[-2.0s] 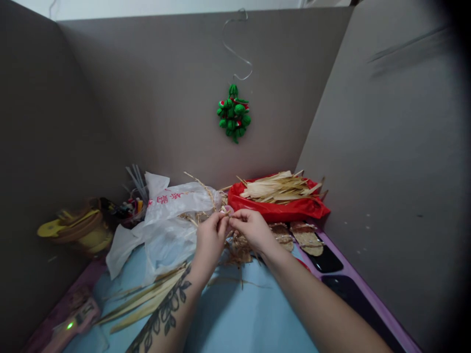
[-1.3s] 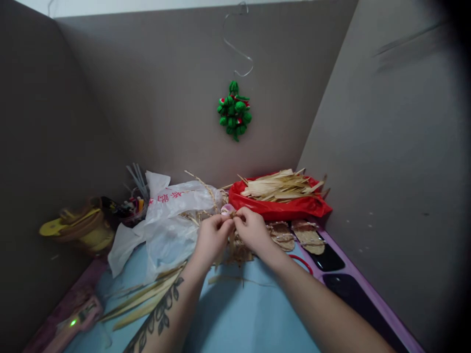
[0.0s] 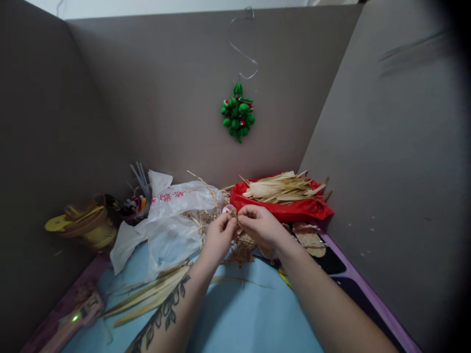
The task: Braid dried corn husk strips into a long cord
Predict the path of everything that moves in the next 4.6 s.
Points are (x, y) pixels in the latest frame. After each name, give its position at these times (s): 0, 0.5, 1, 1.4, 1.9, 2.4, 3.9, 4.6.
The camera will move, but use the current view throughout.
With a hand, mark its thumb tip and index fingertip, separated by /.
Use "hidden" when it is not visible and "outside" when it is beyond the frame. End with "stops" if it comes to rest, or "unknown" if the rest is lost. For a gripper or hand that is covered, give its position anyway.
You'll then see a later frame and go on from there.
braided corn husk cord: (237, 229) (233, 230) (225, 229) (231, 228) (237, 225) (241, 221) (242, 220) (236, 229)
left hand: (236, 219)/(235, 229) (228, 221)/(230, 223) (226, 214)/(225, 221) (231, 217)/(232, 225) (234, 222)/(235, 222) (238, 226)/(236, 217) (235, 238)/(240, 213) (234, 225)/(236, 220)
right hand: (239, 219)/(241, 220) (235, 221)/(236, 222) (227, 228)/(221, 225) (232, 219)/(234, 222) (238, 215)/(241, 219) (244, 209)/(249, 215) (245, 208)/(249, 212) (237, 215)/(241, 221)

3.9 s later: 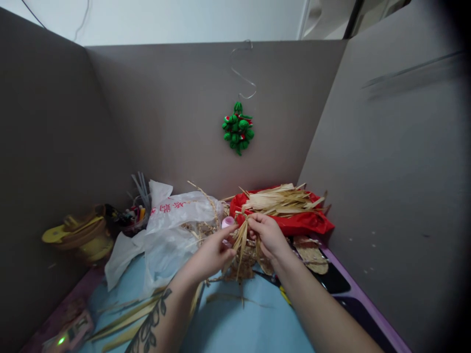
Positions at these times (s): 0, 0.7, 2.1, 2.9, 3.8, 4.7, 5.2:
braided corn husk cord: (242, 233) (236, 243) (237, 243) (236, 244) (235, 242) (242, 238) (238, 245)
left hand: (235, 253)/(240, 226) (234, 238)/(236, 233) (238, 241)/(236, 246) (230, 233)/(232, 238) (230, 231)/(232, 237) (239, 246)/(246, 237) (234, 234)/(236, 233)
right hand: (246, 221)/(250, 225) (237, 228)/(241, 234) (234, 231)/(237, 236) (234, 232)/(235, 233) (236, 232)/(234, 236) (239, 229)/(241, 232) (235, 230)/(238, 238)

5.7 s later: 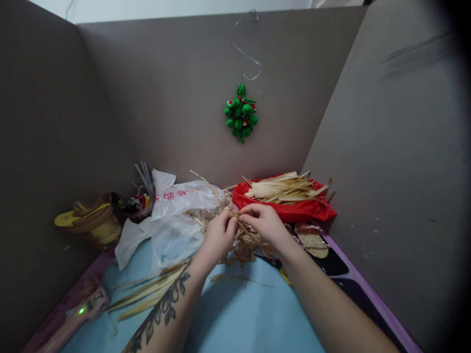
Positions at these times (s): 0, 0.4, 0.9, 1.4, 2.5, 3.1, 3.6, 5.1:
braided corn husk cord: (240, 227) (227, 233) (235, 227) (239, 227) (240, 228) (230, 231) (234, 227) (240, 219)
left hand: (235, 219)/(236, 226) (228, 211)/(229, 219) (234, 215)/(236, 222) (235, 220)/(239, 219) (238, 219)/(240, 224) (232, 214)/(232, 221) (234, 214)/(235, 221) (236, 219)/(240, 210)
right hand: (239, 217)/(239, 219) (230, 224)/(224, 219) (235, 216)/(235, 220) (243, 215)/(243, 221) (239, 215)/(241, 221) (233, 222)/(229, 221) (237, 216)/(234, 214) (240, 214)/(243, 219)

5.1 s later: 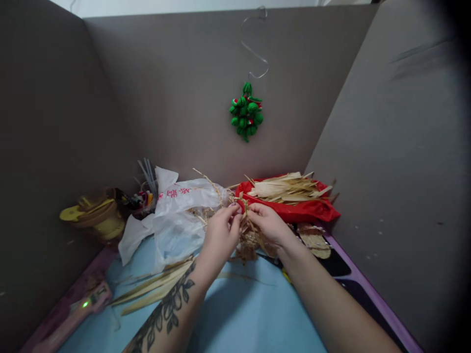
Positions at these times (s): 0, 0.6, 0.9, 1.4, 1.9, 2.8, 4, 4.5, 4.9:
braided corn husk cord: (244, 218) (242, 226) (235, 229) (215, 215) (190, 191) (137, 50) (179, 179) (227, 241) (232, 262)
left hand: (240, 217)/(244, 209) (240, 218)/(240, 226) (235, 215)/(235, 221) (207, 198)/(203, 207) (138, 207)/(141, 217) (119, 195)/(124, 201) unknown
right hand: (243, 213)/(247, 218) (245, 217)/(246, 221) (237, 221)/(237, 223) (249, 205)/(238, 206) (232, 202)/(228, 198) outside (196, 182)/(195, 170) (254, 231)/(245, 232) (250, 299)/(245, 292)

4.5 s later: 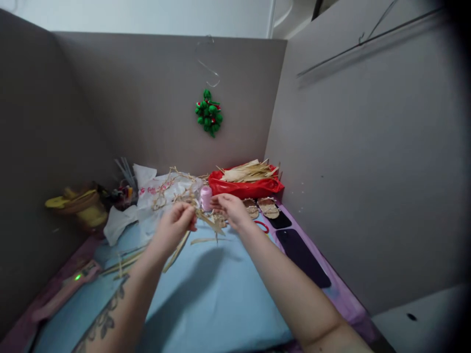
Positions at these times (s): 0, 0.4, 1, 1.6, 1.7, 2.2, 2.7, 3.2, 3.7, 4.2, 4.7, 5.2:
braided corn husk cord: (193, 201) (200, 219) (205, 221) (204, 222) (204, 222) (204, 220) (203, 221) (200, 222) (202, 222) stops
left hand: (197, 206)/(195, 214) (210, 232)/(211, 240) (214, 240)/(213, 247) (217, 241)/(220, 246) (217, 244)/(222, 244) (215, 241)/(218, 235) (212, 238)/(213, 246) (208, 233)/(209, 241) (212, 234)/(212, 242) (211, 238)/(213, 239) (217, 241)/(221, 246) (212, 237)/(214, 228)
right hand: (216, 198)/(211, 201) (211, 238)/(210, 238) (216, 240)/(219, 244) (217, 236)/(218, 241) (218, 236)/(219, 241) (215, 237)/(218, 242) (214, 237)/(216, 243) (210, 243)/(209, 245) (211, 238)/(215, 242) (217, 236)/(219, 241) (218, 234)/(219, 239) (217, 233)/(222, 239)

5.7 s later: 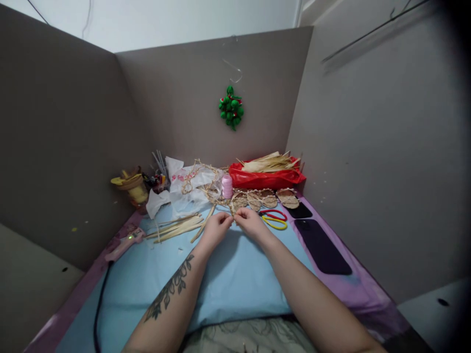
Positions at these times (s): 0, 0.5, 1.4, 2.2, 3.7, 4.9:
left hand: (233, 219)/(232, 225) (230, 215)/(229, 221) (229, 215)/(232, 220) (234, 217)/(238, 215) (231, 216)/(231, 220) unknown
right hand: (233, 218)/(237, 221) (231, 219)/(232, 222) (235, 215)/(237, 220) (239, 212)/(241, 216) (235, 213)/(237, 217) (277, 161)/(274, 163)

